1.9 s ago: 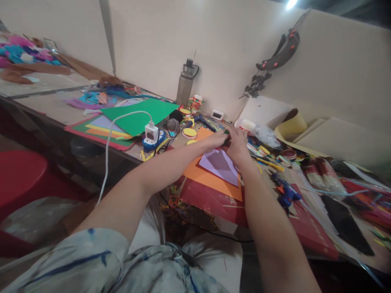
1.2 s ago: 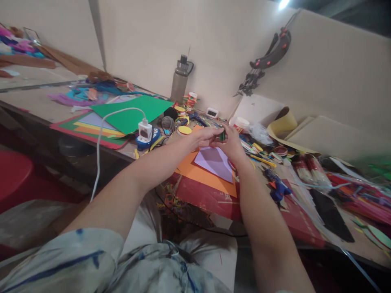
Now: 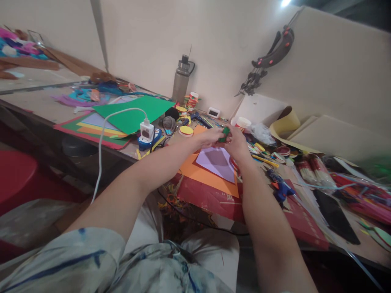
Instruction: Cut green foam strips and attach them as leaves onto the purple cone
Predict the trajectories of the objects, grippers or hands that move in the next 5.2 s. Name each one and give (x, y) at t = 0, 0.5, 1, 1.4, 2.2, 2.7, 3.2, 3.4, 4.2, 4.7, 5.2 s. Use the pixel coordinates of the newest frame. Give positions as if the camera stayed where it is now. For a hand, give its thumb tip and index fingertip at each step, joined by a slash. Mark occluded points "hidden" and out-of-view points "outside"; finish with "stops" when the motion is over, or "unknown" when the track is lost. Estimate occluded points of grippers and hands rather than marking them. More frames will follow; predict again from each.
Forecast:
green foam strip: (225, 134) (226, 132) (228, 132) (227, 136) (228, 133) (221, 148) (217, 151) (223, 134) (215, 129) (216, 128) (218, 131)
left hand: (230, 139)/(236, 135) (230, 131)/(233, 133) (227, 134)/(228, 136) (225, 140)/(227, 139) (224, 135)/(226, 134) (215, 146)/(217, 147) (212, 150)/(216, 149) (218, 135)/(217, 132) (220, 132)/(216, 135) (219, 131)/(218, 135) (219, 132)/(220, 135)
right hand: (220, 143)/(222, 125) (217, 139)/(223, 123) (219, 141)/(224, 124) (223, 146)/(224, 129) (230, 134)/(227, 134) (224, 151)/(220, 149) (221, 154)/(216, 154) (225, 141)/(225, 141) (217, 137)/(216, 138) (217, 133)/(219, 135) (217, 131)/(220, 136)

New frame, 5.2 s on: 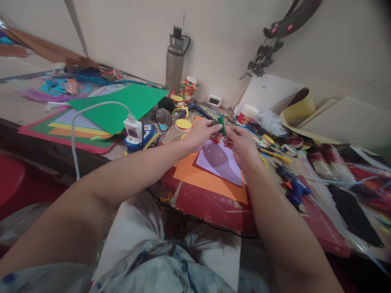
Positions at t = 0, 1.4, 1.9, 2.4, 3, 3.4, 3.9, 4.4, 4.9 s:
green foam strip: (221, 125) (228, 127) (228, 126) (224, 125) (224, 131) (225, 127) (227, 129) (224, 131) (224, 132)
green foam strip: hidden (219, 136) (220, 151) stops
left hand: (222, 126)/(223, 129) (218, 138)/(220, 141) (220, 146)/(226, 140) (231, 123)/(224, 127) (231, 123)/(225, 129) (229, 125)/(226, 131) (228, 131)/(224, 139) (228, 135)/(224, 140) (229, 134)/(227, 138)
right hand: (221, 125)/(224, 131) (227, 127)/(228, 131) (229, 128)/(229, 131) (221, 124)/(225, 131) (217, 138)/(223, 117) (216, 137)/(224, 117) (229, 125)/(228, 127) (226, 128)/(225, 122) (226, 127)/(226, 122)

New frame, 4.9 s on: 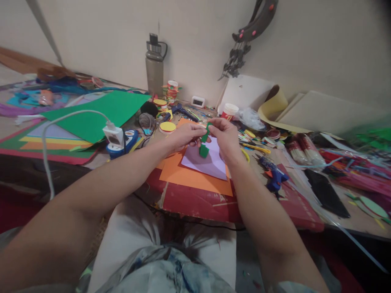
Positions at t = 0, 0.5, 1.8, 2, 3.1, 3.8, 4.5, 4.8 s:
green foam strip: (206, 132) (207, 131) (204, 127) (204, 128) (204, 126) (207, 128) (211, 129) (214, 128)
left hand: (211, 133)/(209, 138) (211, 132)/(207, 136) (209, 127)/(201, 132) (211, 129)/(201, 134) (208, 125)/(201, 129) (211, 130)/(202, 135) (206, 130)/(202, 135) (206, 132)/(202, 137)
right hand: (207, 127)/(207, 122) (207, 126)/(208, 121) (203, 123)/(204, 122) (208, 121)/(208, 123) (195, 138)/(203, 114) (204, 125)/(209, 128) (209, 126)/(214, 127) (210, 123)/(217, 127)

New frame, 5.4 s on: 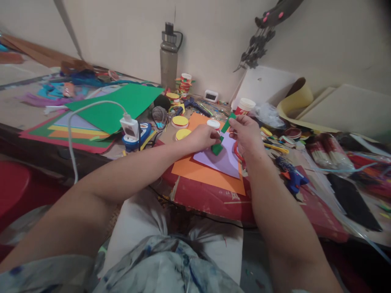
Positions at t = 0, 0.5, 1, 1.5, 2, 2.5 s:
green foam strip: (228, 123) (224, 122) (222, 125) (221, 124) (219, 122) (218, 113)
left hand: (217, 141)/(217, 144) (226, 119)/(220, 124) (224, 124)/(222, 125) (223, 124)/(221, 127) (220, 120)/(216, 123) (221, 114)/(214, 116)
right hand: (227, 120)/(233, 122) (221, 118)/(228, 114) (219, 119)/(227, 116) (224, 114)/(227, 118) (223, 113)/(226, 121) (214, 117)/(219, 126)

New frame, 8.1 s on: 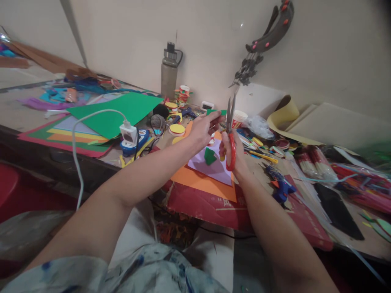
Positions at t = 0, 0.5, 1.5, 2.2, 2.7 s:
green foam strip: (211, 113) (224, 120) (234, 125) (226, 128) (227, 138)
left hand: (220, 111)/(218, 112) (232, 122)/(226, 125) (235, 120)/(232, 125) (231, 125)/(224, 130) (228, 136)/(226, 139)

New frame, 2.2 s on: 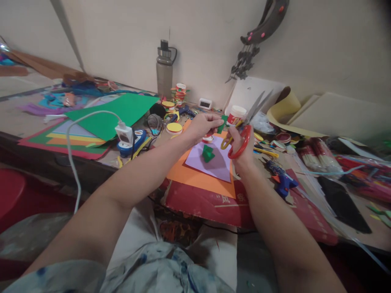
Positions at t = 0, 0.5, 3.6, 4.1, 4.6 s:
green foam strip: (222, 124) (224, 134) (218, 118) (214, 118) (208, 119)
red and yellow handled scissors: (245, 127) (246, 124) hidden (225, 131) (226, 132)
left hand: (228, 121)/(221, 126) (226, 132)/(223, 136) (224, 112)/(216, 117) (221, 112)/(215, 116) (213, 119)/(210, 118)

